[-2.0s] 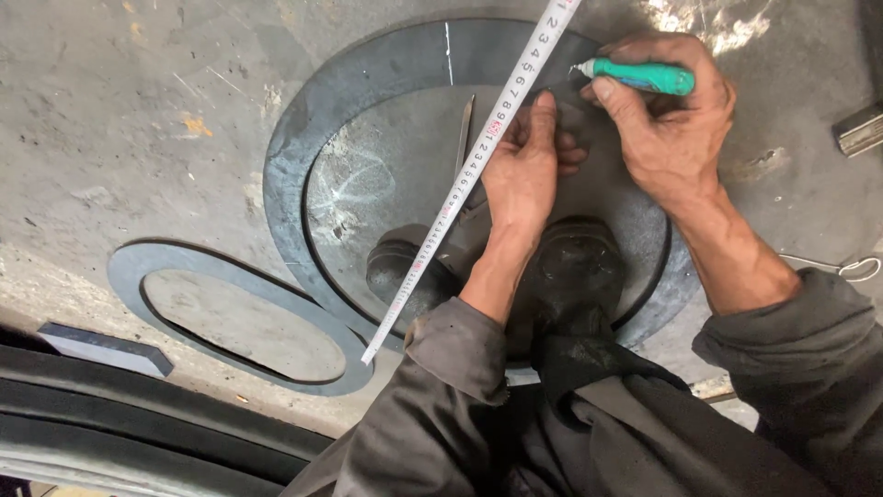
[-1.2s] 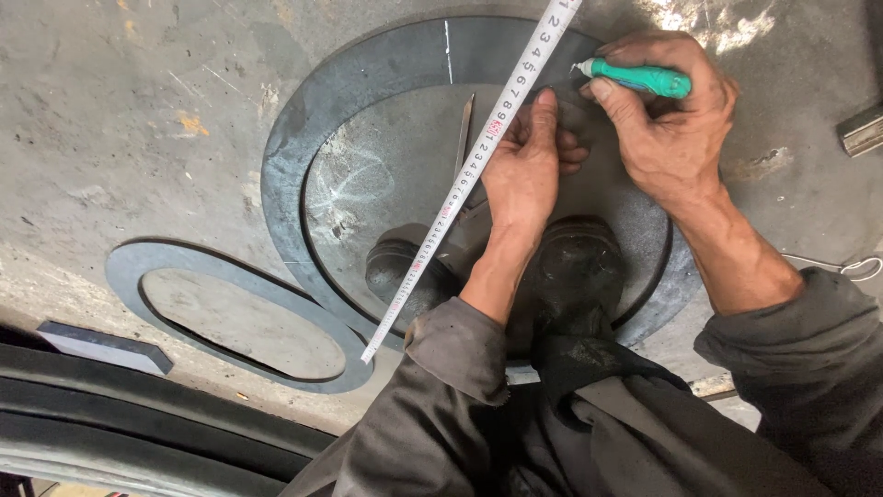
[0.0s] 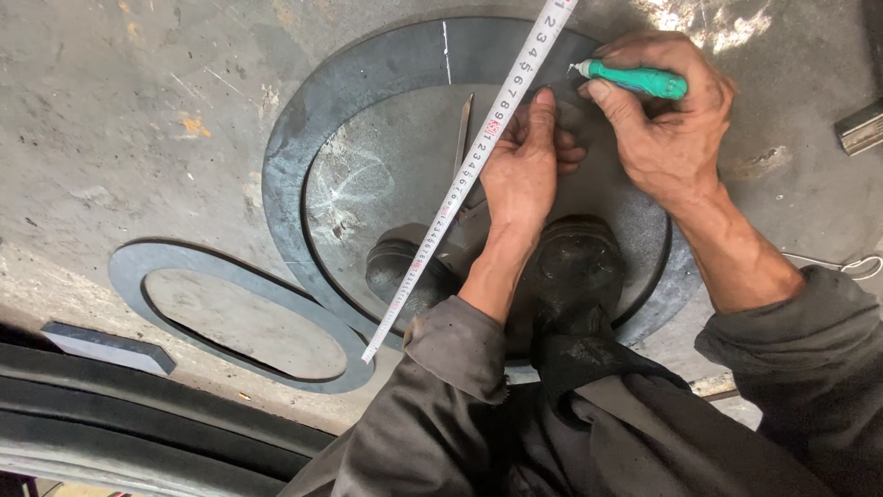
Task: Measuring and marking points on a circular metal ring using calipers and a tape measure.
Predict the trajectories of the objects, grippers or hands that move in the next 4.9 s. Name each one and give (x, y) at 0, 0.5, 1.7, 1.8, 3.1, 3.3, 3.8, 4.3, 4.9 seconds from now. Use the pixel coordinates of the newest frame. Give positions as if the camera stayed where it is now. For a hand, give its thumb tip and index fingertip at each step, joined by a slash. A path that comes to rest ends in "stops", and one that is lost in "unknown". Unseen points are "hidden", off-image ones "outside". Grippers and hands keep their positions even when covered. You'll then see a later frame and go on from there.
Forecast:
white measuring tape: (487, 137) (486, 138) (474, 179) (475, 180) (291, 240) (252, 251) (219, 410) (370, 443) (431, 304)
green marking pen: (633, 79) (630, 80) (731, 192) (693, 207) hidden hidden (536, 193) (612, 278) hidden
large circular metal ring: (483, 196) (483, 196) (483, 196) (483, 196) (473, 277) (432, 255) (373, 387) stops
left hand: (547, 96)/(560, 122) (544, 96)/(559, 124) (487, 164)/(460, 147) (474, 164)/(457, 142) (319, 250)/(272, 227) (274, 256)/(228, 242) (209, 396)/(219, 370) (373, 448)/(365, 430) (457, 266)/(449, 260)
right hand: (597, 81)/(616, 65) (594, 79)/(613, 68) (700, 187)/(721, 171) (659, 211)/(686, 188) (805, 297)/(812, 277) (820, 332)/(820, 314) (541, 255)/(522, 216) (615, 321)/(604, 295) (554, 212)/(536, 213)

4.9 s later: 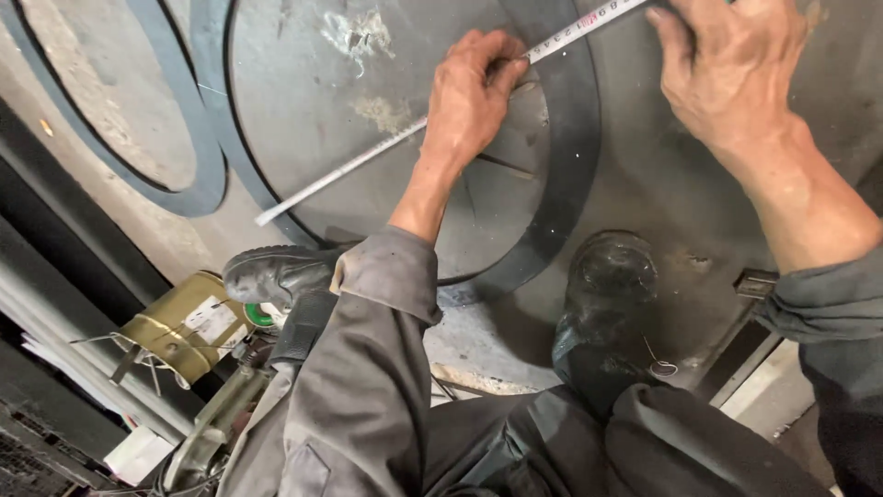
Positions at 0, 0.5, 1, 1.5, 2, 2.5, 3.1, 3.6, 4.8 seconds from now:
white measuring tape: (462, 99) (453, 111) (453, 108) (457, 103) (452, 102) (455, 105) (452, 116) (352, 191) hidden
green marking pen: hidden hidden hidden hidden hidden hidden hidden (564, 207) (340, 153)
left hand: (522, 65)/(517, 55) (521, 70)/(510, 60) (525, 68)/(511, 63) (526, 65)/(512, 61) (526, 62)/(514, 60) (530, 63)/(516, 61) (524, 74)/(507, 71) (380, 169)/(372, 167) unknown
right hand: (674, 36)/(672, 10) (700, 10)/(700, 17) (715, 20)/(709, 33) (713, 26)/(706, 32) (715, 22)/(709, 30) (728, 27)/(719, 35) (721, 35)/(722, 44) (525, 247)/(541, 219) (351, 203)/(343, 179)

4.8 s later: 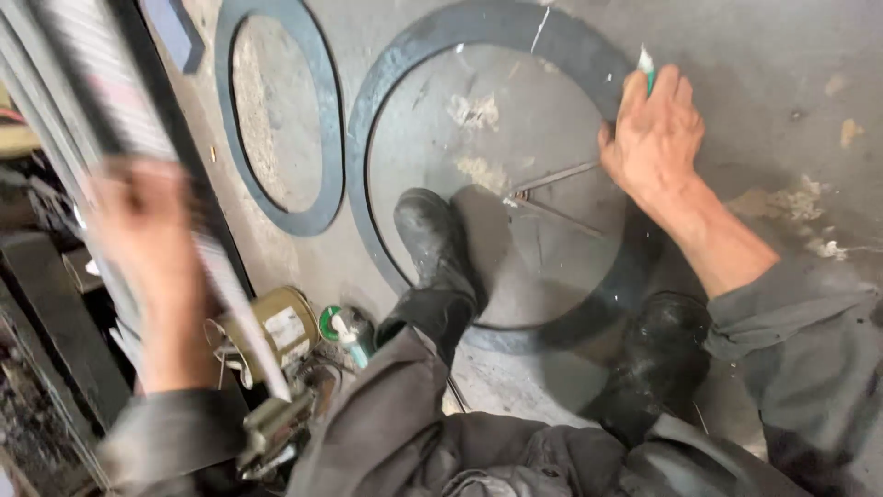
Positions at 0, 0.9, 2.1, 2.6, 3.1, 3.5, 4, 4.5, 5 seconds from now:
white measuring tape: hidden (230, 43) (688, 194) (677, 185) (662, 179) (674, 181) (673, 180) (675, 182) (682, 180)
green marking pen: (647, 75) (613, 161) outside outside outside outside outside (851, 224) outside
large circular metal ring: (506, 177) (444, 99) (693, 157) stops
right hand: (607, 127)/(637, 98) (576, 195)/(609, 177) outside unknown

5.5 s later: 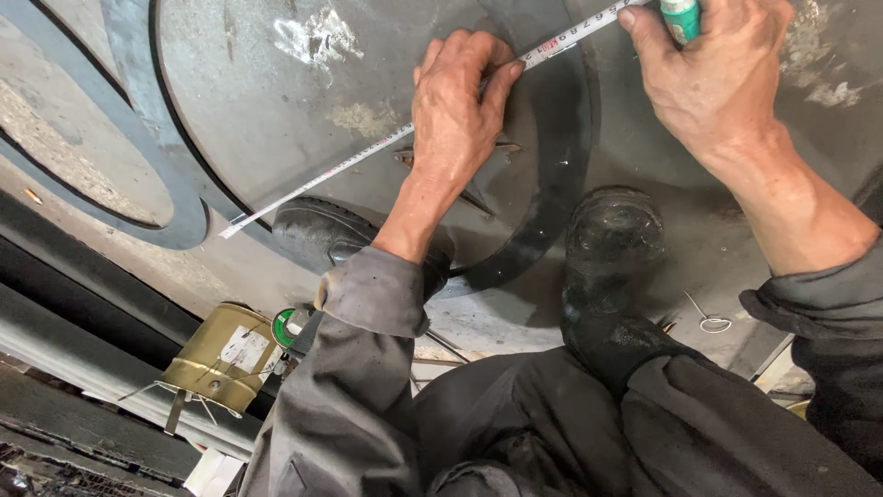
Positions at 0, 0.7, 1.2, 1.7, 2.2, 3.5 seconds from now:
white measuring tape: (447, 108) (435, 117) (430, 116) (430, 114) (432, 116) (418, 116)
green marking pen: (680, 18) (605, 109) (590, 101) (588, 98) (589, 95) (576, 90)
right hand: (644, 30)/(663, 18) (594, 114)/(616, 99) (577, 106)/(593, 91) (578, 103)/(597, 91) (579, 101)/(597, 83) (569, 93)/(585, 81)

